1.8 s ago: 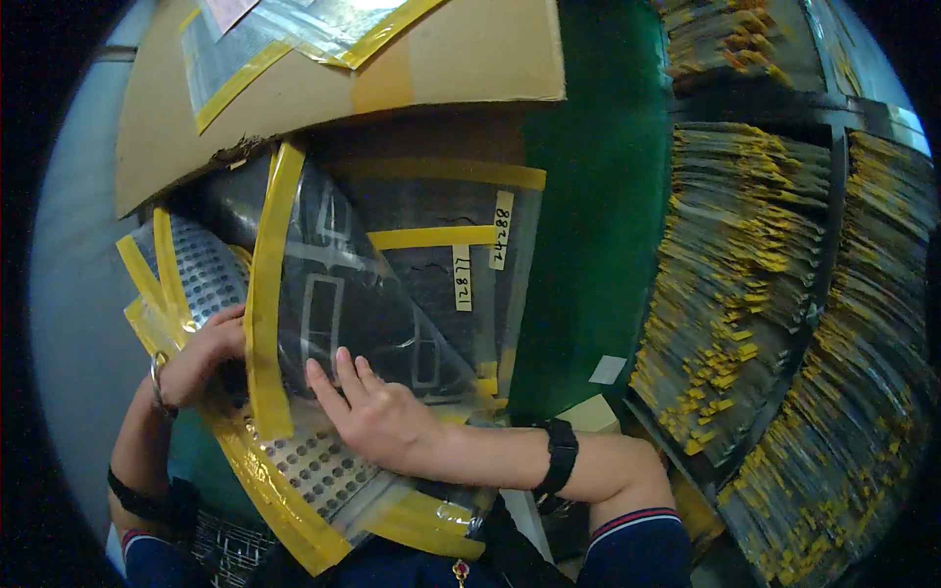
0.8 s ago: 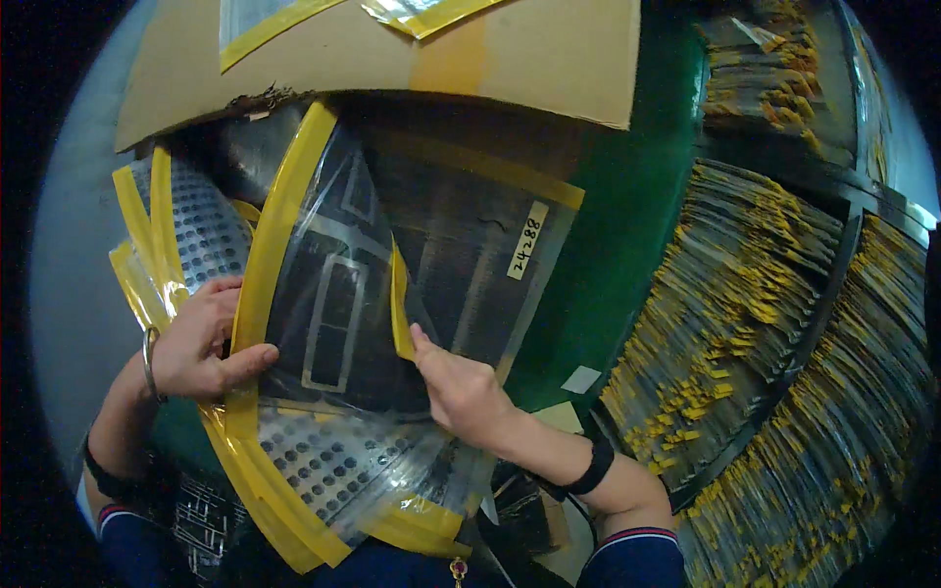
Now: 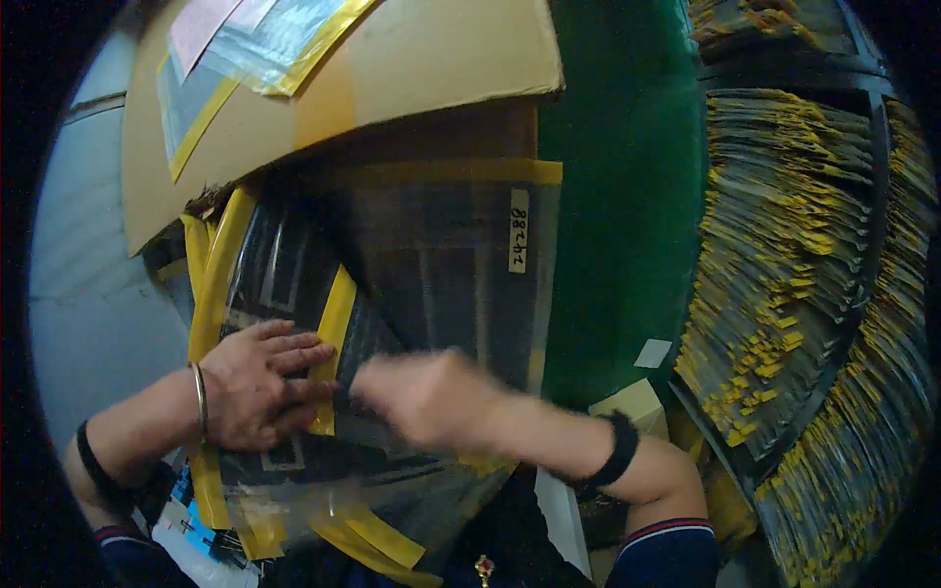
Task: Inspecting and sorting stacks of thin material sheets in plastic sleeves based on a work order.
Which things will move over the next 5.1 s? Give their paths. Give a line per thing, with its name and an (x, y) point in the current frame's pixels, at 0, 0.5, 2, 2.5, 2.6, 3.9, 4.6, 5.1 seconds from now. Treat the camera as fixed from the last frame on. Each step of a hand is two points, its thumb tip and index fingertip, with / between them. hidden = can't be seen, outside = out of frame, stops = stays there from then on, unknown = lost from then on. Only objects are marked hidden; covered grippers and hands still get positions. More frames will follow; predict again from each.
stack of yellow-edged plastic sleeves: (301, 382) (310, 381) (313, 332) (228, 389) (240, 390) (260, 362) (230, 375) outside
large sleeved dark sheet labeled 24288: (456, 287) (412, 313) hidden hidden hidden hidden hidden hidden
left hand: (306, 421)/(332, 388) (310, 417)/(335, 383) (293, 408)/(325, 406) (285, 372)/(288, 385) (296, 367)/(290, 394) (315, 408)/(325, 408) (273, 387)/(287, 395) (275, 411)/(267, 401)
right hand: (393, 374)/(384, 358) (491, 309)/(479, 283) (539, 257)/(575, 246) (531, 202)/(587, 177) (516, 212)/(577, 183) (597, 206)/(621, 203) (568, 231)/(585, 228) (407, 201)/(415, 148)

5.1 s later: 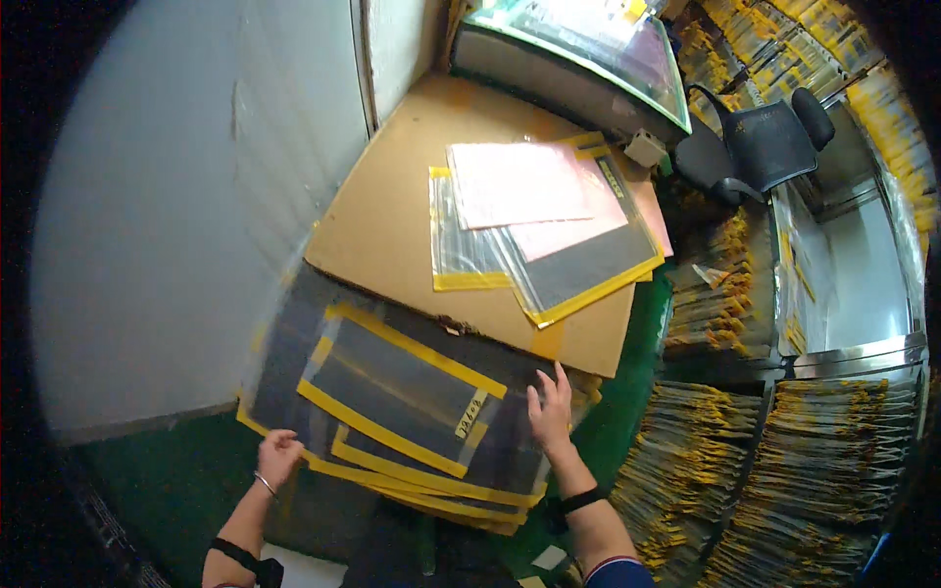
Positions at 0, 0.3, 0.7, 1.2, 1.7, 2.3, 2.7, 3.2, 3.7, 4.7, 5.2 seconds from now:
pink work order with white backing sheet: (518, 184) (518, 184) (520, 183) (319, 423) outside outside outside outside outside outside outside
left hand: (299, 448)/(292, 436) (303, 486)/(298, 472) (278, 540)/(273, 533) (330, 469)/(323, 448) outside unknown
right hand: (531, 390)/(548, 370) (500, 288)/(500, 267) (500, 243)/(499, 223) (314, 472)/(304, 451) (578, 573)/(590, 517) outside outside outside outside outside outside

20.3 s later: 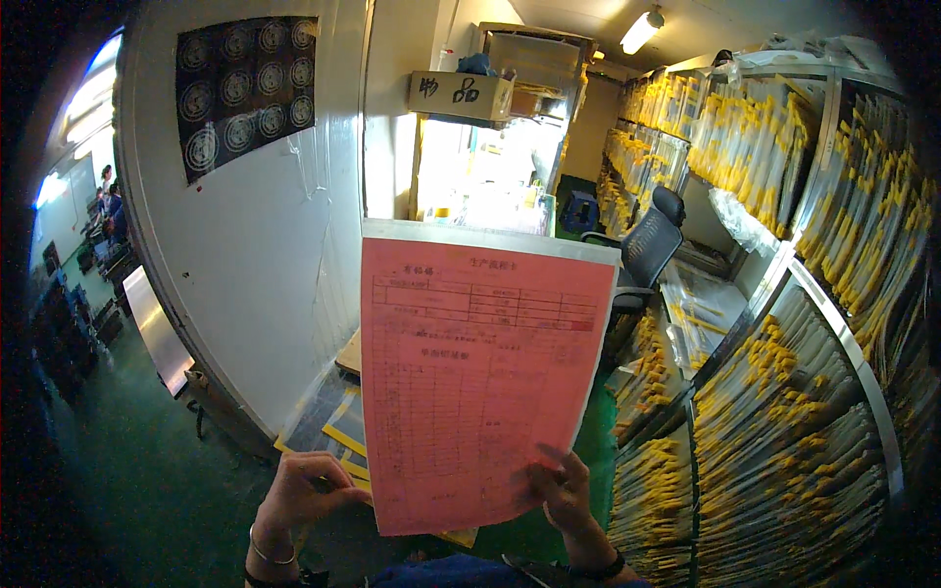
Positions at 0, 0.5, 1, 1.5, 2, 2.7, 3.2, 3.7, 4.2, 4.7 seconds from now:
pink work order with white backing sheet: (478, 379) (476, 379) (478, 376) (518, 383) (641, 415) (665, 357) (651, 307) (570, 293) (581, 261) (562, 249)
left hand: (367, 499)/(350, 492) (368, 495)/(351, 489) (372, 493)/(355, 486) (408, 461)/(397, 461) (549, 434)/(547, 401) (598, 355)/(600, 344) (607, 291)/(608, 294) (553, 273)/(550, 274) (567, 245)/(566, 245) (550, 234)/(548, 234)
right hand: (534, 472)/(536, 446) (532, 469)/(533, 445) (534, 467)/(536, 443) (569, 472)/(573, 449) (664, 496)/(667, 479) (684, 422)/(689, 411) (670, 371)/(672, 363) (635, 324)/(634, 318) (642, 302)/(642, 301) (630, 292)/(628, 292)

